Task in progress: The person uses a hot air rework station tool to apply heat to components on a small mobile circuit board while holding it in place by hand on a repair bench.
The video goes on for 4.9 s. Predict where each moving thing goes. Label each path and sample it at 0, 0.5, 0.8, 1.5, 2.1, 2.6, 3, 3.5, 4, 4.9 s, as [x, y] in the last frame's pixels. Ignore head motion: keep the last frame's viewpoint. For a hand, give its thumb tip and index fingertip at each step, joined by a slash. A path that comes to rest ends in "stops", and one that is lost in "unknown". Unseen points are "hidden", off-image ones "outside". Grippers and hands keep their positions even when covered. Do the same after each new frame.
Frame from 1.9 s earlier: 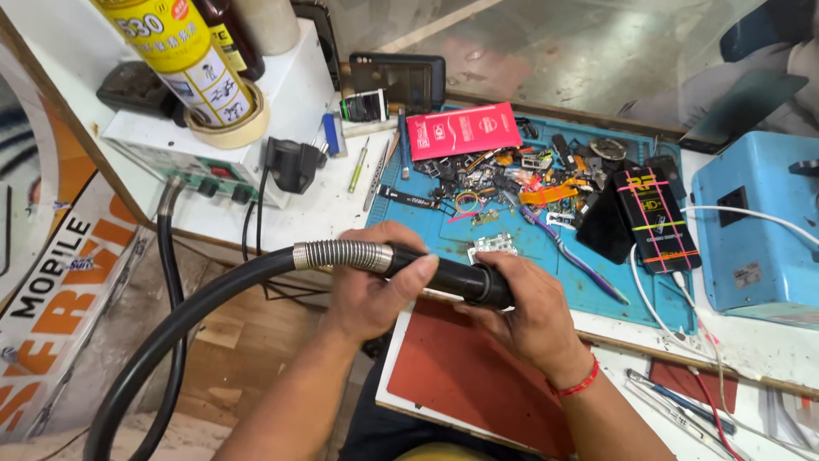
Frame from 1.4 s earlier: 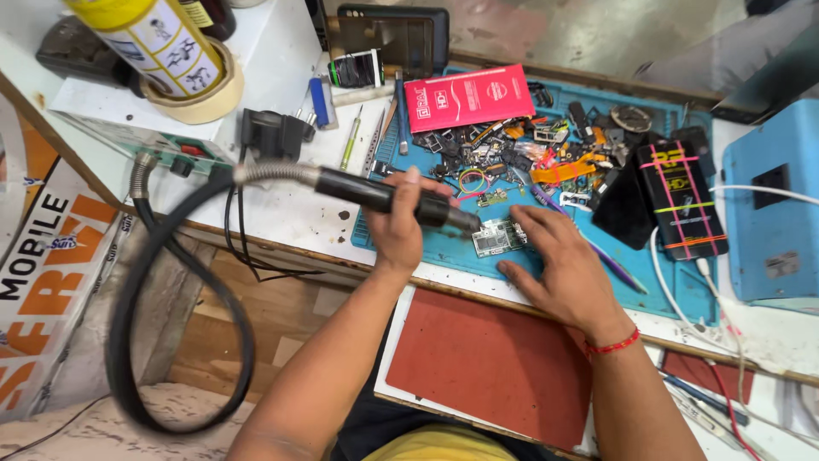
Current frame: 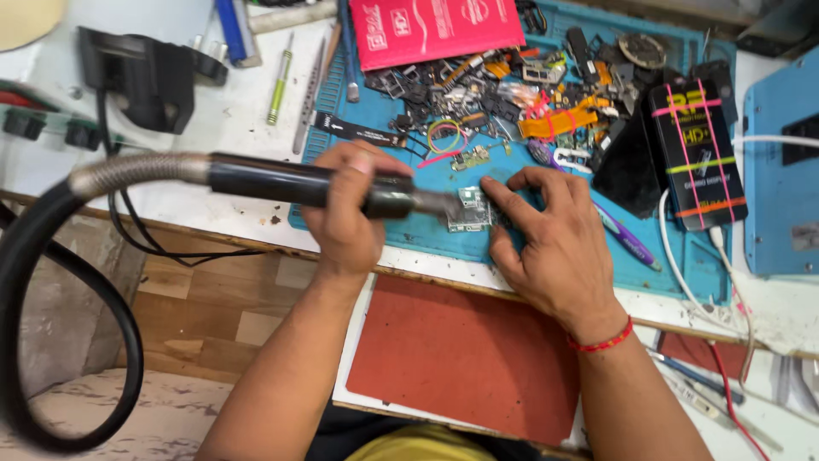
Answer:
black hot air gun handpiece with hose: [320, 187] [351, 195] [341, 199] [361, 203] [339, 200] [344, 209] [344, 197] [353, 205] [361, 198] [340, 218]
left hand: [361, 165]/[385, 175] [385, 170]/[401, 179] [383, 174]/[401, 186] [398, 181]/[413, 194] [391, 180]/[411, 187] [387, 182]/[401, 183] [389, 178]/[406, 178] [396, 176]/[409, 179] [406, 168]/[413, 172] [383, 193]/[390, 185]

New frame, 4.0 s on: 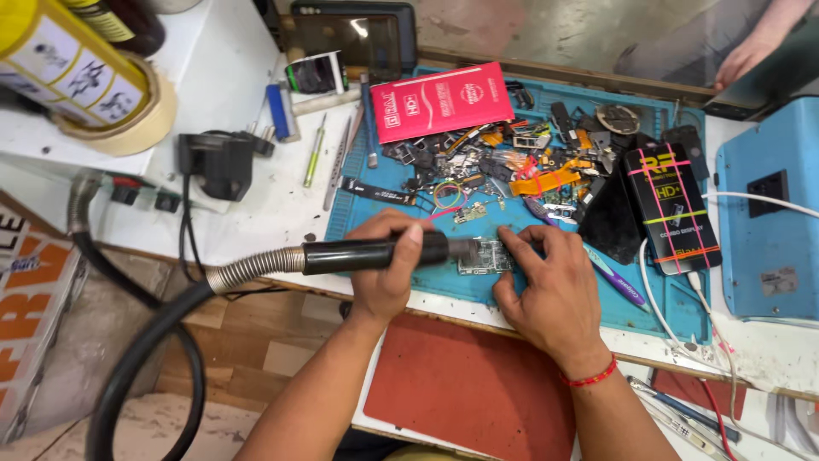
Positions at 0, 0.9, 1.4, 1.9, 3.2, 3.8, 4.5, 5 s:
black hot air gun handpiece with hose: [379, 254] [360, 272] [363, 278] [359, 271] [353, 267] [359, 281] [356, 277] [355, 269]
left hand: [418, 228]/[425, 230] [398, 249]/[404, 242] [404, 260]/[408, 246] [402, 257]/[407, 246] [395, 254]/[404, 245] [399, 258]/[407, 249] [395, 260]/[406, 252] [392, 251]/[400, 242]

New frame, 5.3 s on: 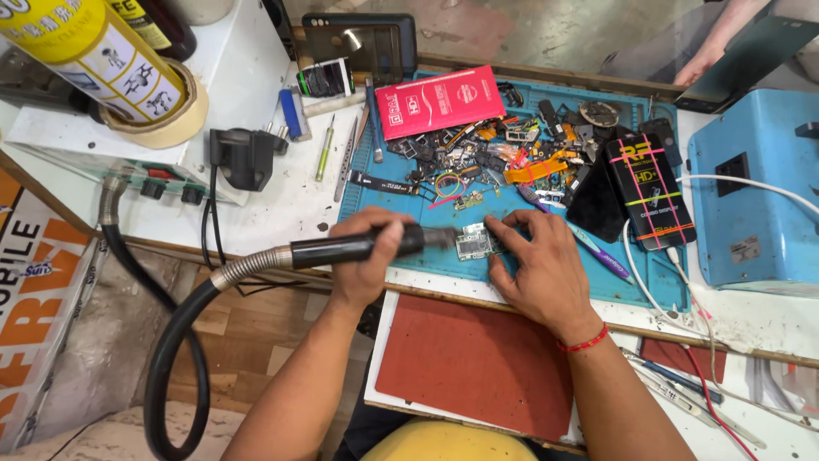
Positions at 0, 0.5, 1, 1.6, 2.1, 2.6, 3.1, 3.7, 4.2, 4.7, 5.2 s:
black hot air gun handpiece with hose: [362, 246] [360, 247] [368, 251] [358, 243] [365, 251] [368, 258] [374, 262] [364, 248] [367, 241] [430, 126] [420, 156]
left hand: [401, 231]/[408, 226] [399, 230]/[406, 225] [402, 229]/[408, 224] [396, 230]/[404, 225] [406, 239]/[412, 230] [406, 242]/[411, 232] [411, 246]/[416, 235] [405, 238]/[410, 228] [409, 231]/[414, 223] [461, 134]/[472, 142] [460, 174]/[458, 178]

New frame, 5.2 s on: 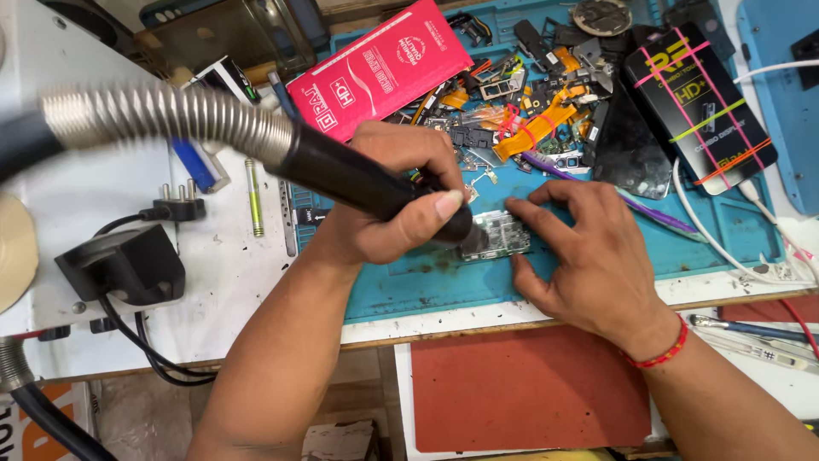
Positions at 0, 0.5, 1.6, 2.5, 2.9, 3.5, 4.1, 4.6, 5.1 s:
black hot air gun handpiece with hose: [381, 192] [389, 208] [405, 203] [395, 206] [394, 201] [389, 201] [391, 204] [389, 260] [373, 308]
left hand: [450, 204]/[447, 197] [458, 213]/[452, 211] [481, 218]/[462, 213] [471, 215]/[458, 215] [470, 215]/[455, 212] [469, 212]/[457, 206] [466, 207]/[455, 202] [451, 246]/[456, 227] [394, 276]/[406, 262]

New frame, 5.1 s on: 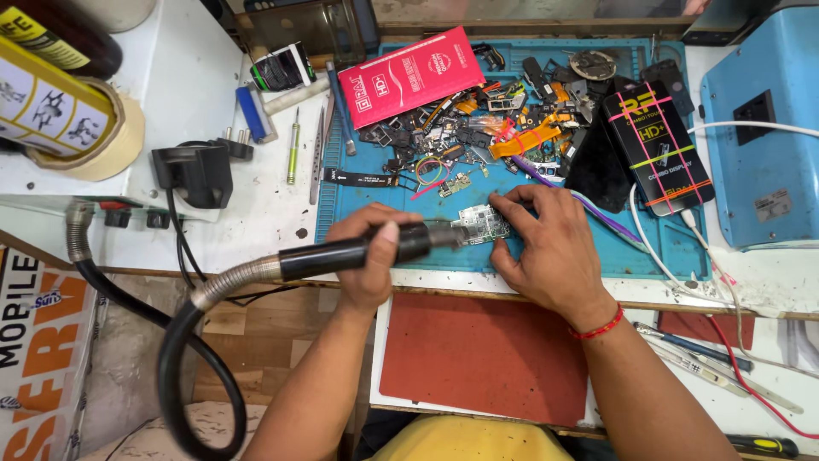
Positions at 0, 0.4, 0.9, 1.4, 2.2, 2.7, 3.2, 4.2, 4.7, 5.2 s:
black hot air gun handpiece with hose: [361, 251] [358, 234] [377, 245] [367, 241] [379, 247] [374, 250] [373, 251] [367, 256] [376, 261] [380, 264]
left hand: [384, 226]/[396, 223] [396, 212]/[406, 217] [406, 219]/[415, 219] [401, 213]/[412, 216] [415, 223]/[419, 224] [409, 226]/[415, 218] [413, 234]/[414, 219] [399, 232]/[407, 225] [407, 239]/[413, 226] [410, 234]/[414, 225]

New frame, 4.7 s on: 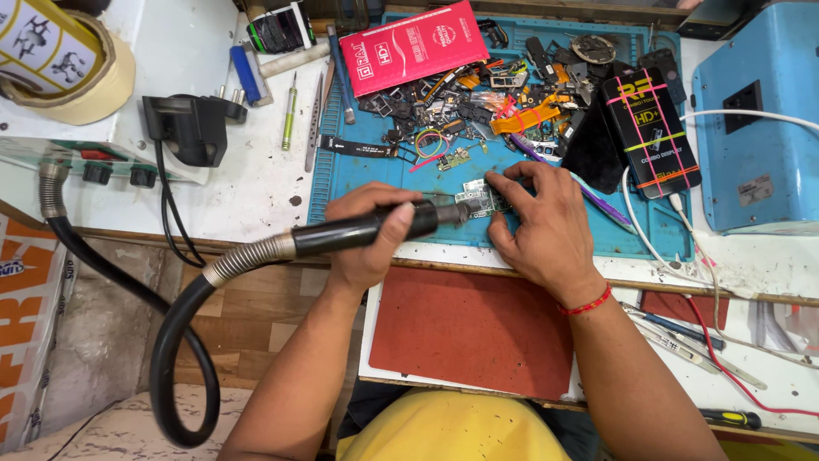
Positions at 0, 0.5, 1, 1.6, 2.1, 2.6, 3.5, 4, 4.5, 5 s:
left hand: [403, 206]/[409, 195] [407, 202]/[410, 195] [399, 195]/[403, 189] [405, 201]/[407, 192] [398, 195]/[399, 185] [395, 196]/[397, 187] [409, 200]/[412, 185] [416, 203]/[411, 183] [421, 208]/[417, 191] [396, 201]/[399, 195]
right hand: [497, 217]/[490, 176] [498, 215]/[492, 175] [497, 216]/[490, 175] [497, 215]/[489, 176] [497, 216]/[490, 176] [499, 217]/[491, 178] [492, 220]/[502, 157] [490, 225]/[495, 159] [491, 223]/[496, 158] [492, 222]/[489, 175]

